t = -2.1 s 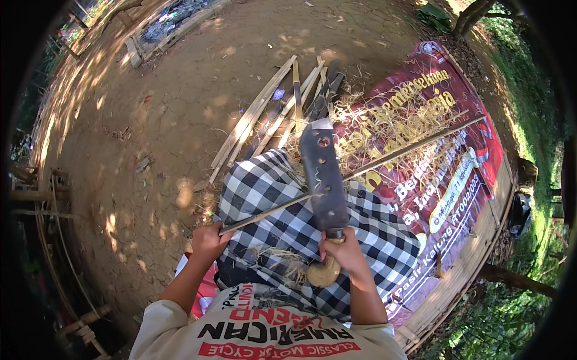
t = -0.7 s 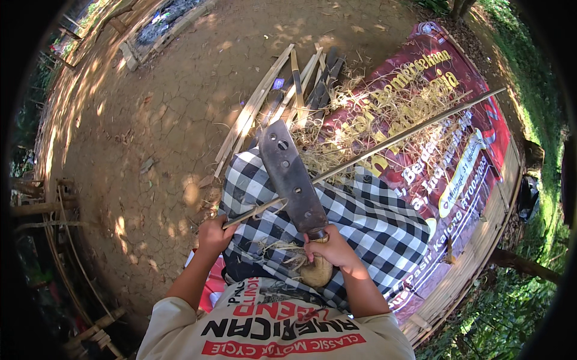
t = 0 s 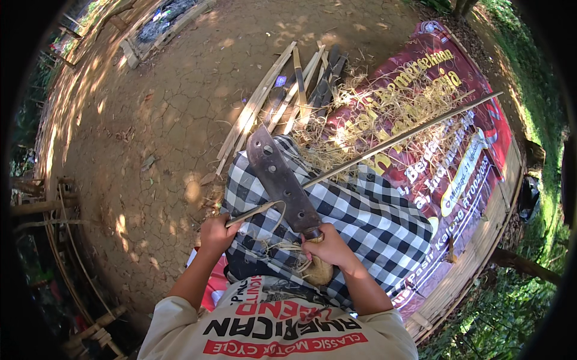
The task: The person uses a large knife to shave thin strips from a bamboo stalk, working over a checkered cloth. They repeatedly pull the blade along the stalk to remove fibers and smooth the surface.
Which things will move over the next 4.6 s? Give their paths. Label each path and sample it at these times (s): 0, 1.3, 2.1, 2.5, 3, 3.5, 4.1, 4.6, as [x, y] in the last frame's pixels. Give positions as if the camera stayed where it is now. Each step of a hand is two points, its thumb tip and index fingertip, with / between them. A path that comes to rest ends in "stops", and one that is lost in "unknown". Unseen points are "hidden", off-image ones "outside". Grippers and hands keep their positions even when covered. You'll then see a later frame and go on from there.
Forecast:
large knife with perforated blade and wooden handle: [292, 200] [297, 205] [299, 209] [303, 198] [293, 208] [318, 195] [397, 179] [380, 174]
long bamboo strip: [362, 157] [354, 147] [352, 147] [351, 142] [350, 143] [355, 142] [355, 160] [354, 177]
left hand: [242, 221]/[230, 222] [247, 218]/[230, 225] [248, 218]/[230, 226] [246, 218]/[231, 223] [245, 220]/[232, 222] [246, 220]/[231, 226] [248, 229]/[233, 229] [244, 233]/[233, 231]
right hand: [303, 245]/[304, 242] [311, 248]/[307, 238] [316, 249]/[310, 241] [306, 244]/[307, 237] [304, 249]/[302, 242] [318, 239]/[318, 230] [380, 208]/[379, 210] [365, 212]/[367, 210]

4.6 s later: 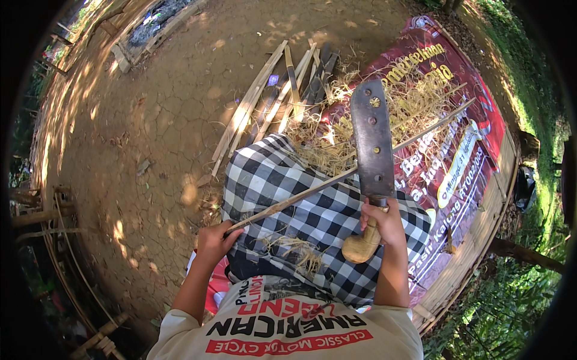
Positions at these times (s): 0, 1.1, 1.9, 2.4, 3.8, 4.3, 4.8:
large knife with perforated blade and wooden handle: [376, 167] [303, 201] [290, 208] [354, 204] [328, 179] [329, 176] [334, 179]
long bamboo strip: [350, 172] [347, 168] [356, 158] [361, 151] [353, 166] stops
right hand: [363, 206]/[365, 204] [318, 239]/[318, 236] [307, 248]/[308, 244] [348, 248]/[350, 244] [325, 220]/[326, 217] [324, 218]/[326, 215] [333, 217]/[335, 213]

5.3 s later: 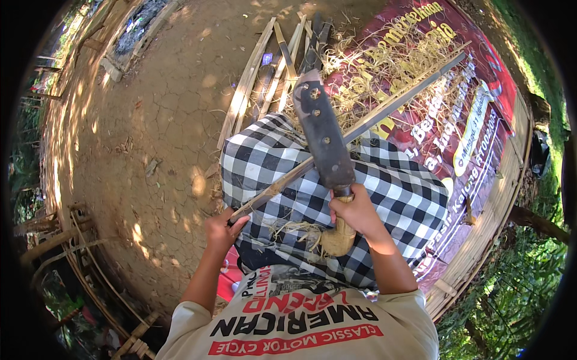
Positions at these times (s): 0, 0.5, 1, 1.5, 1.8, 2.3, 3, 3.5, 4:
large knife with perforated blade and wooden handle: [332, 160] [321, 170] [296, 192] [299, 188] [359, 169] [315, 177] [303, 178] [324, 173] [336, 174]
long bamboo strip: [352, 133] [351, 140] [352, 140] [358, 132] [364, 127] [354, 127] [347, 122] stops
left hand: [249, 218]/[237, 219] [250, 218]/[235, 220] [250, 218]/[237, 220] [251, 218]/[237, 219] [250, 216]/[236, 217] [254, 224]/[241, 227] [252, 225]/[243, 229] stops
right hand: [332, 203]/[333, 200] [329, 213]/[329, 209] [317, 228]/[316, 223] [314, 231]/[317, 227] [349, 214]/[357, 214] [340, 218]/[347, 197] [339, 188]/[347, 179] [364, 181]/[370, 171] [374, 178]/[380, 169]

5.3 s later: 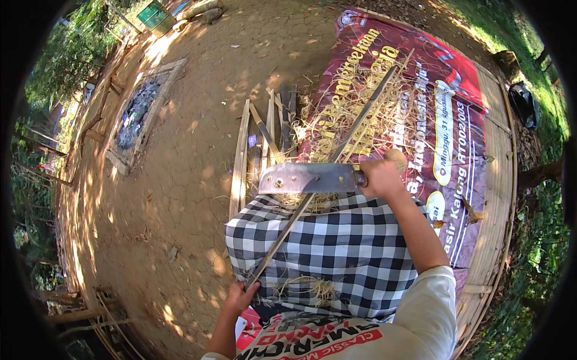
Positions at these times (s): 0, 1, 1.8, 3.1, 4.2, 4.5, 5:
large knife with perforated blade and wooden handle: [330, 178] [324, 188] [387, 127] [377, 136] [381, 129] [368, 142] [366, 144]
long bamboo strip: [328, 164] [324, 166] [330, 161] [338, 171] [342, 176] [338, 177] [336, 176]
right hand: [362, 180]/[369, 171] [358, 186]/[359, 178] [393, 164]/[393, 160] [376, 174]/[379, 170] [381, 174]/[382, 170] [378, 180]/[379, 175] [372, 187]/[373, 183]

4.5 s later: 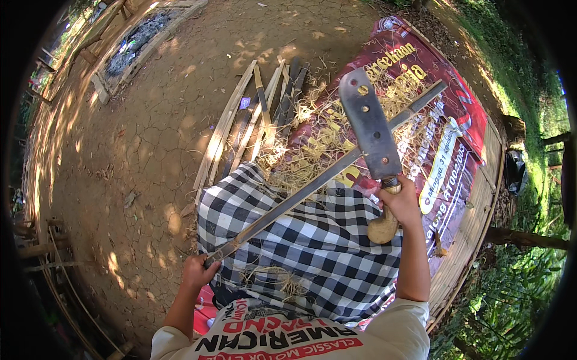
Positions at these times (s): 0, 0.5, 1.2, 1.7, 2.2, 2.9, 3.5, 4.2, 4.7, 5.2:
large knife with perforated blade and wooden handle: [380, 151] [379, 153] [359, 159] [340, 173] [390, 176] [388, 165] [386, 183] [398, 185] [392, 191] [398, 186]
long bamboo strip: [330, 172] [329, 170] [330, 171] [325, 179] [326, 181] [322, 192] [323, 193] [319, 197] [316, 200] [319, 202]
left hand: [218, 264]/[209, 265] [219, 262]/[211, 263] [219, 262]/[211, 263] [221, 261]/[213, 260] [220, 266]/[214, 267] [205, 271]/[198, 270] [201, 267]/[192, 265] [199, 266]/[190, 264] stops
right hand: [376, 192]/[378, 187] [369, 197]/[371, 193] [352, 206]/[354, 202] [335, 218]/[339, 214] [374, 217]/[379, 216] [380, 201]/[385, 199] [370, 214]/[374, 210] [387, 214]/[389, 209] stops

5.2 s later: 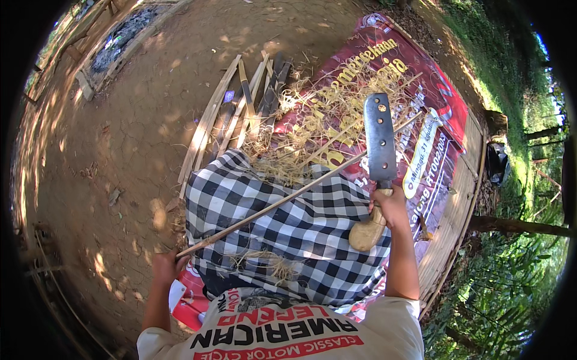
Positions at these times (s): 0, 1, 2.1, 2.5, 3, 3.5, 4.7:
large knife with perforated blade and wooden handle: [382, 167] [351, 169] [354, 182] [329, 194] [329, 177] [278, 204] [307, 195]
long bamboo strip: [305, 188] [304, 189] [305, 189] [298, 181] [303, 183] [304, 184] [308, 171]
right hand: [373, 198]/[374, 194] [340, 207]/[342, 201] [340, 215]/[343, 211] [317, 235]/[319, 230] [324, 217]/[327, 211] [297, 240]/[302, 232] [320, 234]/[325, 227]

